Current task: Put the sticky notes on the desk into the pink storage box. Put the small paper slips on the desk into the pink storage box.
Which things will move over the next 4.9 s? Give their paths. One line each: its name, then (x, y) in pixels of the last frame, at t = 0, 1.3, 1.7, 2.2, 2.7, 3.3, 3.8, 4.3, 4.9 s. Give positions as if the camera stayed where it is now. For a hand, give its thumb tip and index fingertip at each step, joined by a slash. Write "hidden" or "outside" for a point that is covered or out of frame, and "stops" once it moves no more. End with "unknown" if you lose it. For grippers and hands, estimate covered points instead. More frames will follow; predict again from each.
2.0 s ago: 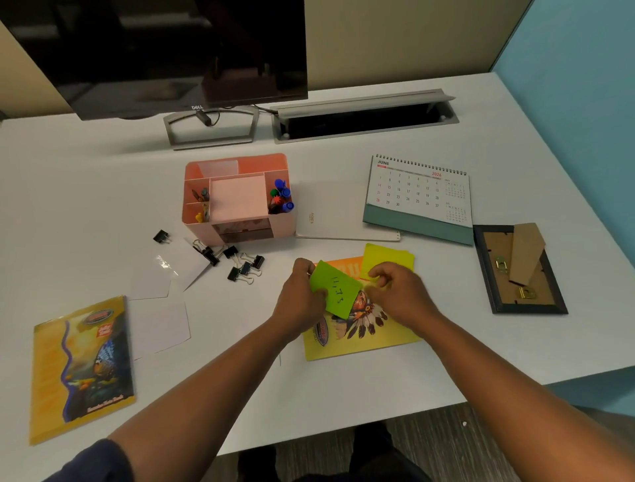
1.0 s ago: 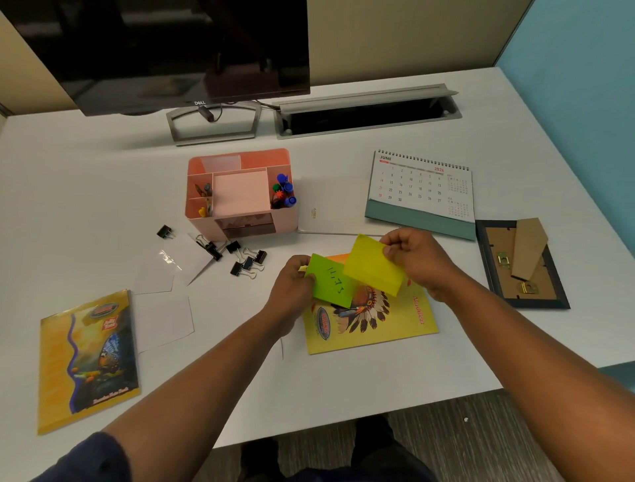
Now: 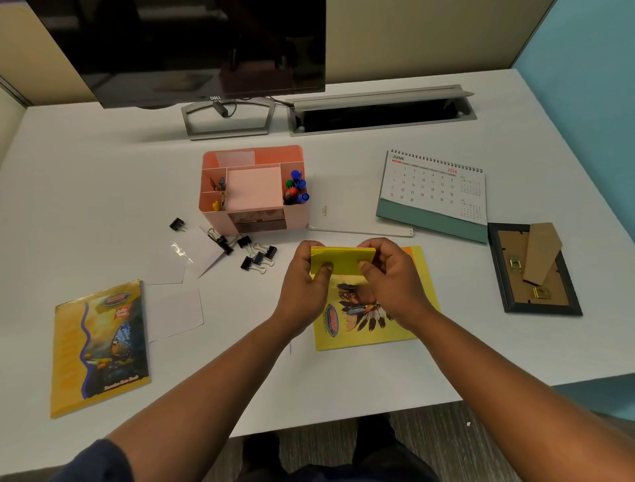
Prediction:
yellow sticky note pad: (342, 260) (308, 209) (294, 128) (273, 149) (273, 158) (278, 158) stops
white paper slip: (285, 351) (285, 351) (285, 351) (285, 351) (285, 351) (285, 351) (285, 351) (216, 326) (214, 320)
left hand: (326, 261)/(326, 254) (268, 188)/(276, 185) (269, 204)/(272, 203) (267, 201)/(272, 197) (267, 203)/(272, 197) (265, 207)/(273, 196) (197, 252)/(184, 239) (217, 259)/(180, 238) (216, 261)/(185, 241)
right hand: (362, 262)/(359, 249) (330, 205)/(326, 192) (316, 117)/(311, 107) (283, 151)/(279, 136) (280, 162)/(282, 160) (279, 173)/(272, 165) (260, 258)/(250, 250) (253, 308)/(250, 285) (257, 308)/(253, 289)

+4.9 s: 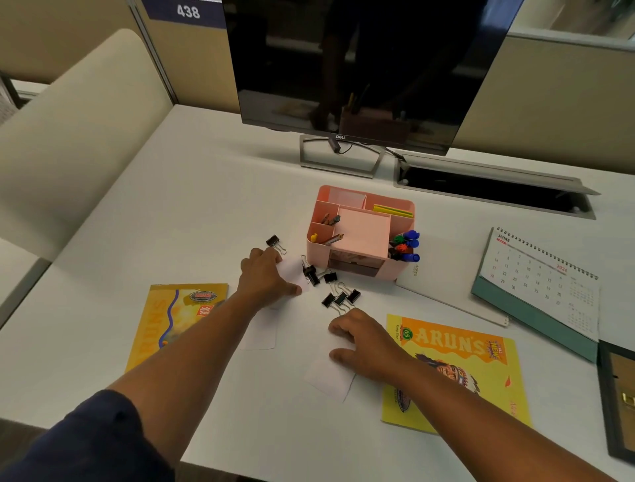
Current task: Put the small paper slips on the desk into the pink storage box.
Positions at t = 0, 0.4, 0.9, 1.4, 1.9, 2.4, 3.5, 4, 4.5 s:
glossy white paper slip: (292, 273) (291, 282) (332, 356) (339, 361) (335, 348) (343, 338) (345, 329) (343, 320) (338, 324)
white paper slip: (332, 372) (331, 370) (335, 379) (341, 379) (338, 351) (345, 340) (347, 331) (344, 322) (339, 325)
white paper slip: (263, 280) (263, 280) (263, 280) (263, 280) (263, 280) (276, 280) (297, 288) (333, 305) (337, 318)
left hand: (302, 289)/(278, 260) (301, 303)/(284, 269) (330, 370)/(332, 334) (340, 378)/(343, 334) (338, 340)/(325, 328) (285, 288)/(260, 268) (314, 300)/(296, 276) (342, 307)/(323, 280) (353, 323)/(322, 293)
right hand: (331, 351)/(329, 329) (332, 354)/(331, 327) (342, 350)/(350, 324) (342, 366)/(344, 341) (343, 342)/(348, 328) (352, 334)/(352, 321) (353, 328)/(352, 314) (351, 310)/(351, 299) (349, 311)/(335, 308)

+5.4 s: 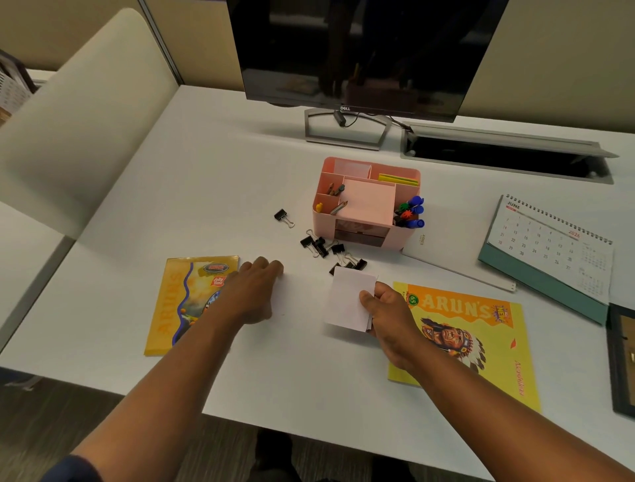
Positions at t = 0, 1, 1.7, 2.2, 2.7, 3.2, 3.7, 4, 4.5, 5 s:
glossy white paper slip: (350, 300) (351, 297) (359, 291) (360, 302) (369, 235) (368, 146) (348, 168) stops
white paper slip: (350, 300) (352, 297) (359, 291) (360, 302) (369, 235) (368, 146) (348, 168) stops
white paper slip: (350, 299) (352, 296) (359, 291) (360, 303) (370, 235) (368, 145) (348, 167) stops
white paper slip: (272, 297) (349, 296) (361, 291) (362, 303) (373, 233) (368, 142) (345, 163) (341, 165) (349, 161) (349, 161)
left hand: (268, 312)/(278, 274) (337, 280)/(337, 268) (344, 292)/(346, 278) (346, 301)/(349, 293) (363, 222)/(369, 212) (320, 175)/(325, 164) stops
right hand: (363, 292)/(353, 285) (367, 287)/(356, 279) (362, 301)/(354, 288) (363, 311)/(355, 298) (387, 221)/(372, 211) (389, 136)/(379, 133) (361, 161)/(352, 161) (355, 168)/(347, 168) (360, 162)/(357, 159) (363, 189)/(354, 178)

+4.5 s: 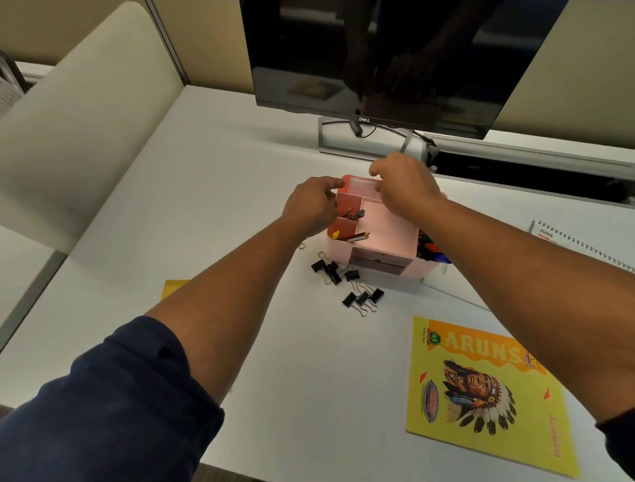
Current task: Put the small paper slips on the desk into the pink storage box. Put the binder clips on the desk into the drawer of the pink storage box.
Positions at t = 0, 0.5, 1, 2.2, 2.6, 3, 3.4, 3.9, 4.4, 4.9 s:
pink storage box: (384, 231) (383, 232) (390, 228) (389, 221) (391, 218) stops
clear plastic drawer: (376, 266) (376, 266) (376, 266) (376, 266) (376, 266) (376, 252) (376, 256) (379, 270) stops
black binder clip: (376, 295) (376, 295) (376, 295) (376, 295) (376, 295) (376, 295) (376, 295) (376, 295) (366, 333) (367, 345)
black binder clip: (349, 300) (349, 300) (349, 300) (349, 300) (349, 300) (349, 300) (349, 300) (349, 300) (335, 314) (335, 320)
left hand: (336, 203)/(340, 181) (337, 201)/(341, 181) (307, 221)/(314, 208) (335, 244)/(333, 227) (344, 230)/(328, 204) (358, 223)/(340, 203) (358, 224)/(341, 203) (353, 232)/(332, 211) (344, 319)/(343, 302) (342, 278)/(314, 233)
right hand: (381, 183)/(377, 179) (384, 215)/(374, 202) (400, 264)/(382, 232) (428, 258)/(435, 236) (395, 267)/(407, 262) (376, 250)/(380, 252) (378, 255)/(378, 261) (376, 287)/(377, 293) (363, 330)/(362, 327) (363, 346)/(365, 341)

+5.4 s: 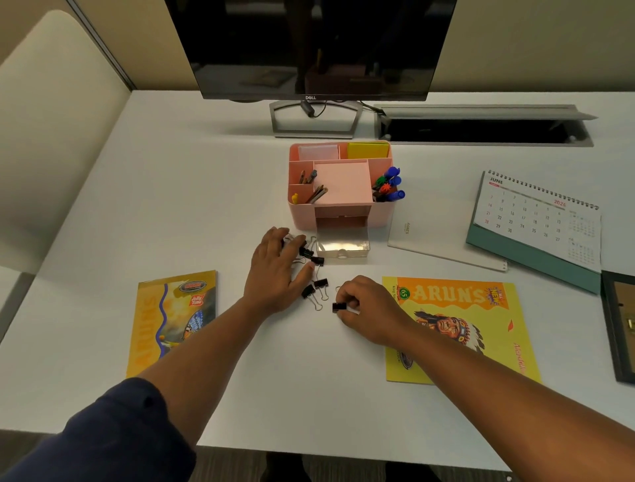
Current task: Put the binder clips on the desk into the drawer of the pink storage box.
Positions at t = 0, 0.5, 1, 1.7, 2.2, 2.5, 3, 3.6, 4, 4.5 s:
black binder clip: (339, 305) (339, 306) (343, 320) (348, 257) (345, 244) stops
black binder clip: (317, 261) (328, 270) (333, 273) (333, 273) (333, 273) (326, 265) (333, 280) (339, 285) (346, 270) (344, 272)
black binder clip: (306, 253) (305, 269) (311, 280) (319, 295) (317, 287) (317, 287) (317, 287) (318, 279) (329, 265) (335, 267)
black binder clip: (306, 265) (313, 285) (321, 309) stops
black binder clip: hidden hidden hidden hidden hidden (295, 309) (285, 302) (291, 317) (297, 333) (297, 333)
black binder clip: (309, 291) (308, 307) (308, 324) stops
black binder clip: (320, 284) hidden hidden (328, 329) stops
left hand: (309, 262)/(300, 237) (322, 297)/(315, 265) (327, 324)/(317, 283) (323, 319)/(316, 282) (323, 318)/(308, 269) (314, 309)/(297, 269) (306, 294)/(299, 270) (316, 282)/(316, 279) (328, 270)/(330, 266) (345, 265)/(345, 261)
right hand: (340, 311)/(338, 305) (340, 311)/(339, 305) (339, 323)/(340, 303) (354, 259)/(346, 253) (341, 268)/(341, 269) (334, 278)/(331, 268) (341, 290)/(343, 278) (344, 291)/(349, 291) (344, 278)/(342, 278) (346, 274)/(342, 271)

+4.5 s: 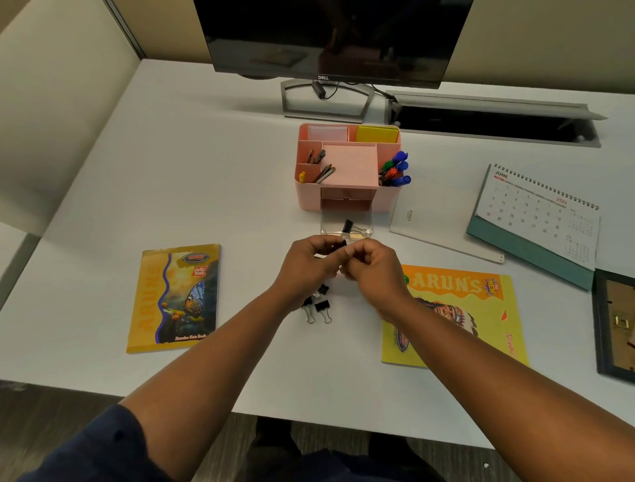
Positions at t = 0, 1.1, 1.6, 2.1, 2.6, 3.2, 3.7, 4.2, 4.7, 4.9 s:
black binder clip: (323, 288) (323, 288) (330, 280) (343, 268) (342, 260) (363, 213) (362, 221) (360, 227) stops
black binder clip: hidden hidden (298, 272) (305, 257) (335, 254) (361, 213) hidden hidden hidden hidden
black binder clip: (303, 293) (303, 293) (303, 293) (303, 293) (303, 293) (303, 293) (303, 293) (323, 298) (344, 302) (346, 305)
black binder clip: (307, 303) (307, 303) (307, 303) (307, 303) (307, 303) (307, 303) (307, 303) (307, 302) (312, 311) (312, 315)
left hand: (347, 245)/(347, 242) (301, 263)/(307, 248) (297, 274)/(304, 272) (314, 261)/(312, 259) (332, 244)/(333, 242) (330, 240)/(331, 229) (326, 251)/(333, 226) (312, 314)/(311, 288) (304, 311)/(310, 304) (306, 317)/(312, 307)
right hand: (347, 254)/(343, 251) (341, 256)/(333, 253) (336, 281)/(327, 281) (345, 271)/(340, 269) (340, 257)/(337, 248) (363, 216)/(354, 209) (358, 241)/(338, 219) (335, 298)/(318, 287) (356, 294)/(350, 289) (355, 300)/(349, 290)

